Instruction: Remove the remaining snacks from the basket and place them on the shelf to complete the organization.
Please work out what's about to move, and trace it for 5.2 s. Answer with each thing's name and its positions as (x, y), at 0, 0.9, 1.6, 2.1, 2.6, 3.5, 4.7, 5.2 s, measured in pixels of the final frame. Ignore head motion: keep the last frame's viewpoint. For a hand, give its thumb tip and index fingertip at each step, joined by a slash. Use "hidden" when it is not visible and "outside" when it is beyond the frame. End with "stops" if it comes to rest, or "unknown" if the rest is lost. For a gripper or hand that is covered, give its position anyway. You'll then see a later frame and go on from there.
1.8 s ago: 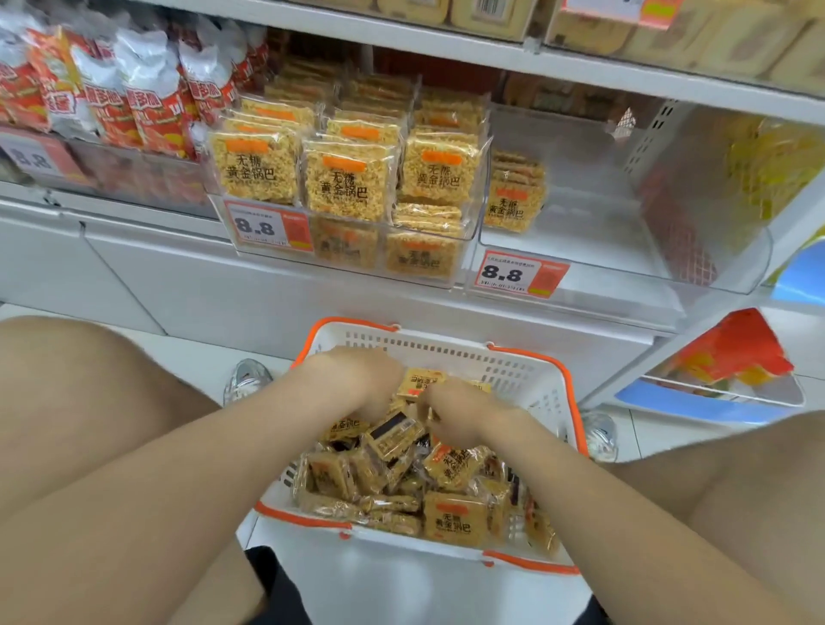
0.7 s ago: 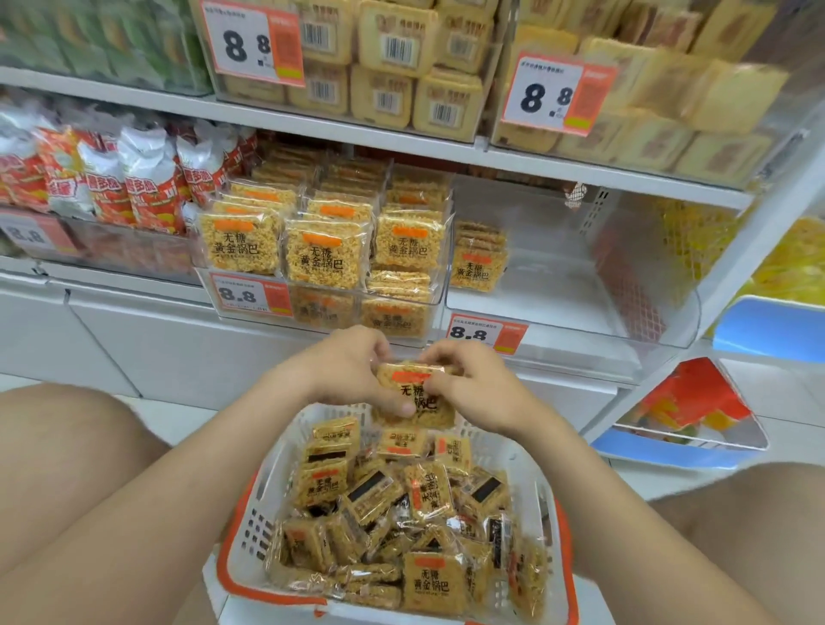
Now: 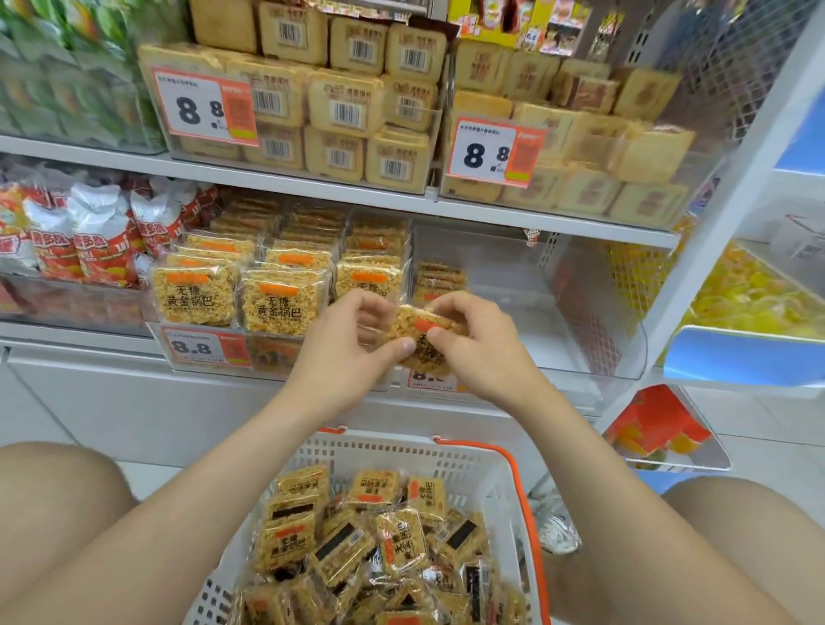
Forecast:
golden rice cracker packets: (423, 339) (435, 312) (439, 317) (439, 317) (439, 317) (439, 317) (439, 317) hidden
golden rice cracker packets: hidden hidden hidden (391, 492) (392, 486) (390, 441) (471, 299) (438, 324)
left hand: (413, 339)/(392, 310) (419, 363)/(417, 357) (409, 349)/(412, 342) (376, 498)/(363, 483) (374, 493)/(368, 487) (379, 471)/(379, 416) (398, 367)/(428, 336) (400, 374)/(415, 354)
right hand: (433, 327)/(424, 315) (449, 306)/(465, 272) (447, 302)/(446, 310) (429, 479)/(430, 487) (432, 554)/(391, 497) (392, 438)/(399, 430) (485, 302)/(481, 280) (448, 326)/(475, 297)

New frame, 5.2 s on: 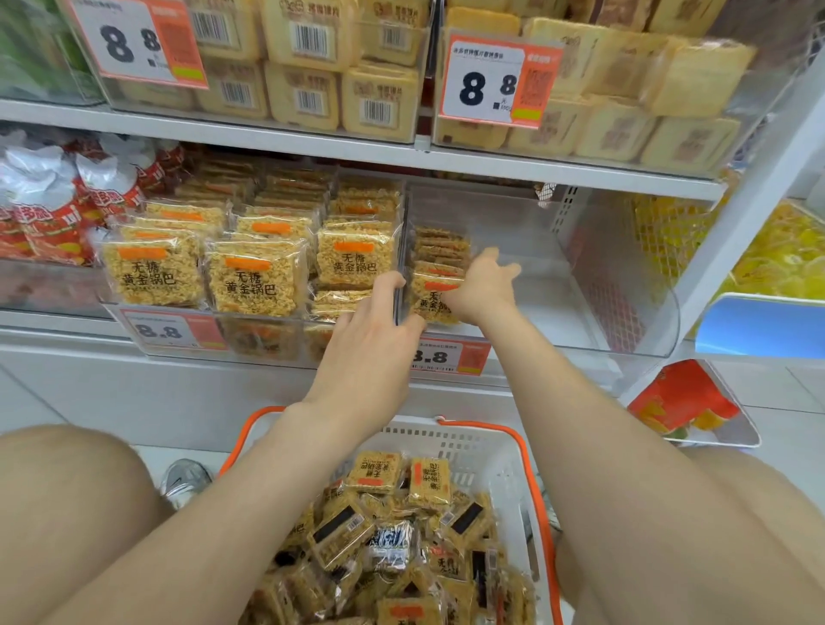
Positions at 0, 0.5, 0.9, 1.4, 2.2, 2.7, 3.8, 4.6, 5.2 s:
golden rice cracker packets: (409, 613) (409, 613) (409, 613) (409, 613) (392, 619) (399, 437) (454, 302) (438, 310) (438, 309)
left hand: (390, 356)/(407, 334) (389, 356)/(409, 326) (394, 362)/(397, 357) (378, 518)/(381, 501) (347, 496)/(392, 490) (389, 441)/(392, 396) (408, 356)/(426, 309) (387, 369)/(410, 324) (390, 366)/(414, 316)
right hand: (448, 300)/(478, 266) (431, 294)/(480, 285) (450, 319)/(431, 318) (451, 551)/(449, 562) (428, 597)/(427, 602) (419, 410)/(396, 389) (475, 297)/(475, 278) (426, 327)/(469, 295) (435, 309)/(494, 276)

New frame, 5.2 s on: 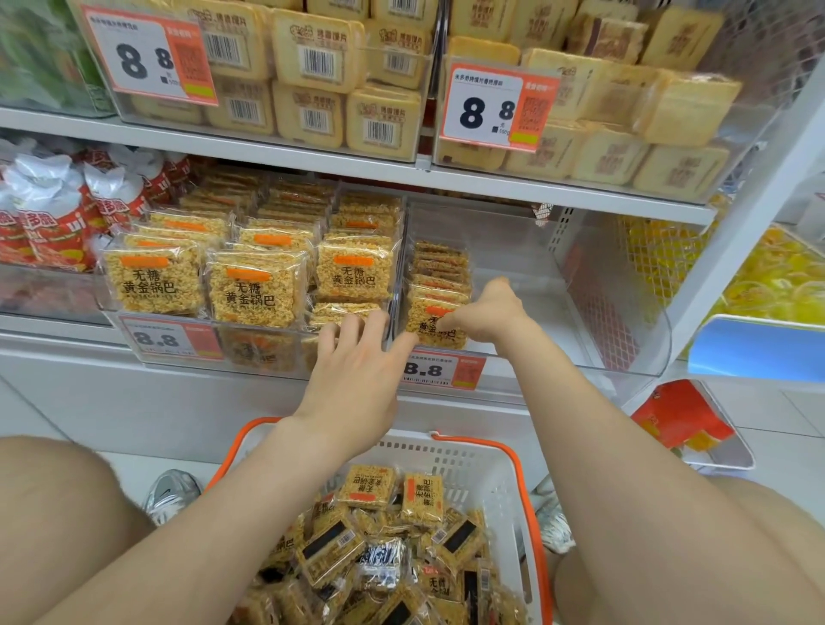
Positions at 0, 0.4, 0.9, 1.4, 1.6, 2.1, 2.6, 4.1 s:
golden rice cracker packets: hidden hidden hidden (409, 487) (416, 490) (390, 499) (407, 395) (436, 333)
left hand: (387, 379)/(411, 330) (382, 375)/(407, 328) (374, 482)/(375, 460) (342, 476)/(361, 479) (341, 483)/(357, 488) (379, 537)/(374, 475) (417, 380)/(422, 373) (407, 324)/(411, 300)
right hand: (433, 323)/(492, 292) (473, 293)/(472, 284) (435, 483)/(436, 503) (438, 543)/(397, 494) (433, 554)/(398, 503) (385, 468)/(401, 475) (448, 354)/(438, 373) (466, 328)/(467, 336)

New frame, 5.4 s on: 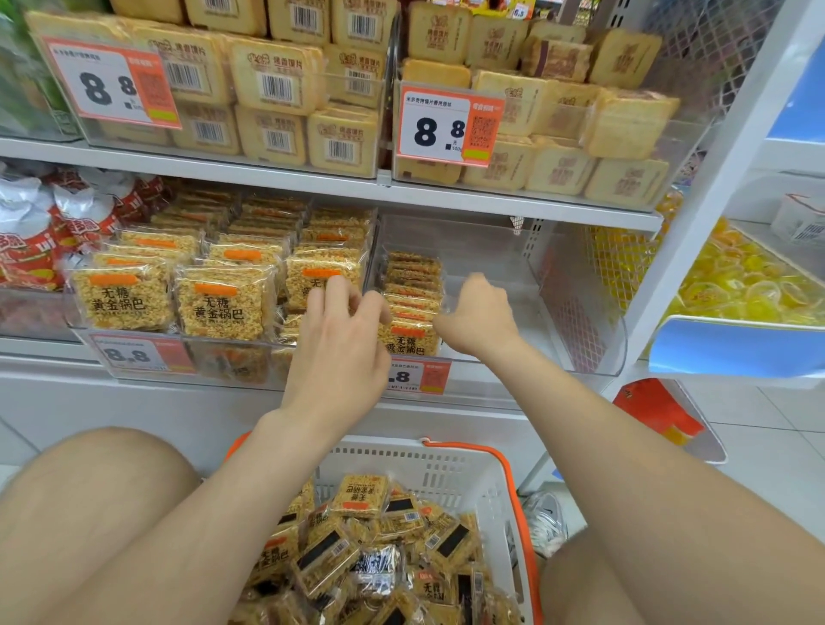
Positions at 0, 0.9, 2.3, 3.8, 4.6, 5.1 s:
golden rice cracker packets: hidden hidden (404, 463) (411, 342) stops
left hand: (372, 344)/(382, 324) (320, 584)/(386, 539) (386, 409)/(391, 424) (354, 365)/(373, 334) (349, 366)/(368, 338) (374, 494)/(367, 504)
right hand: (445, 319)/(457, 307) (446, 501)/(448, 512) (411, 487)/(421, 475) (430, 347)/(428, 331) (426, 334)/(439, 318) (435, 482)/(438, 491)

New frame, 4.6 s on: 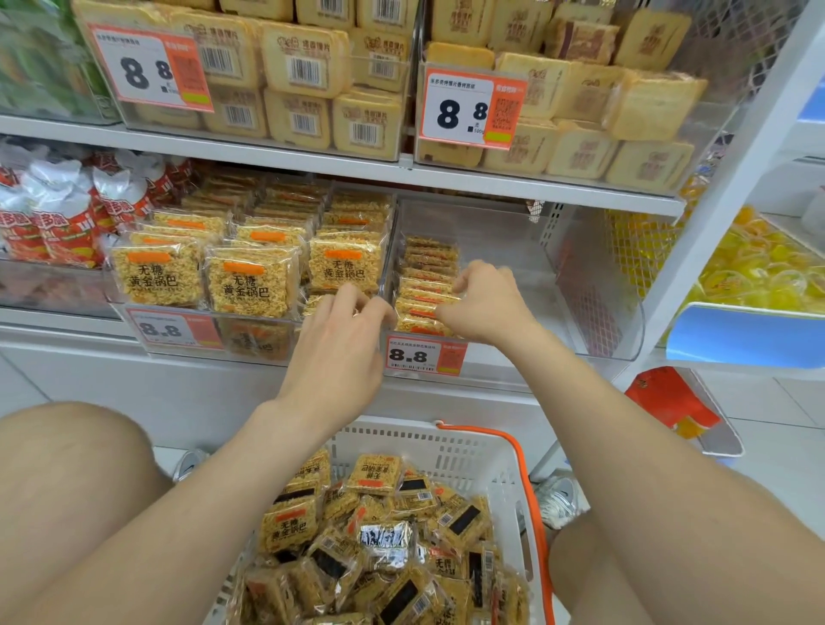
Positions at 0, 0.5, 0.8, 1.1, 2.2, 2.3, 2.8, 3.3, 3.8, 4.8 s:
golden rice cracker packets: hidden hidden hidden hidden (425, 357) (423, 359) (437, 332) (479, 273) (449, 337) (434, 330)
left hand: (370, 343)/(388, 316) (390, 469)/(384, 477) (387, 568)/(434, 555) (389, 589)/(424, 562) (410, 318)/(414, 328) (411, 318)/(416, 328) (427, 330)/(401, 305) (396, 286)/(416, 245) (403, 318)/(405, 309) (427, 317)/(431, 318)
right hand: (443, 315)/(457, 300) (450, 457)/(453, 465) (453, 455)/(456, 465) (448, 456)/(451, 464) (447, 362)/(432, 335) (446, 360)/(431, 331) (439, 335)/(452, 307) (486, 284)/(499, 264) (454, 320)/(452, 318) (477, 295)/(468, 297)

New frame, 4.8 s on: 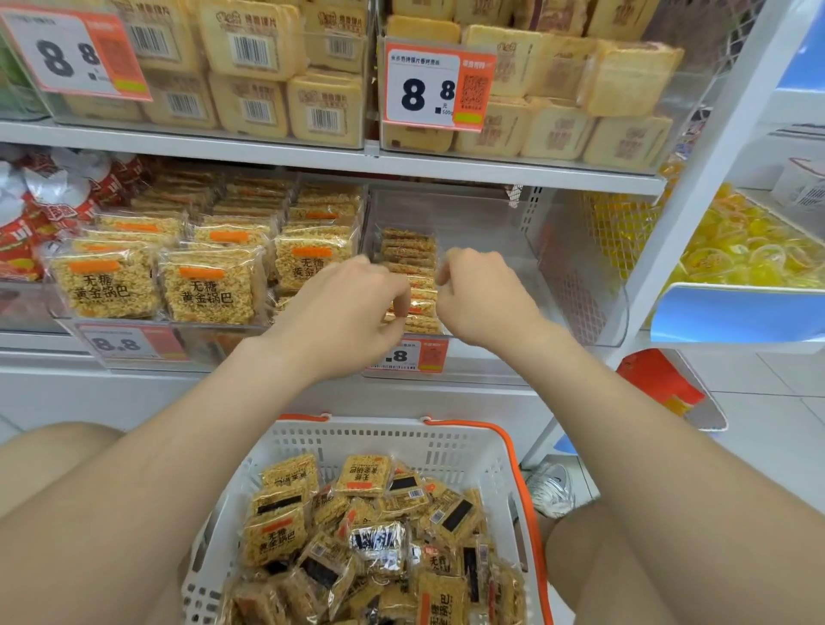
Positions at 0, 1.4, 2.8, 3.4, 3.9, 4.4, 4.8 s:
golden rice cracker packets: hidden (488, 564) (455, 303) (485, 263) (461, 255) stops
left hand: (403, 316)/(407, 316) (409, 485)/(434, 487) (424, 284)/(419, 252) (450, 300)/(439, 298) (453, 295)/(434, 263) (445, 297)/(425, 277) (443, 297)/(430, 282)
right hand: (455, 288)/(446, 291) (490, 521)/(485, 540) (478, 301)/(474, 280) (511, 251)/(506, 257) (485, 253)/(499, 230) (486, 261)/(489, 255) (498, 266)/(503, 264)

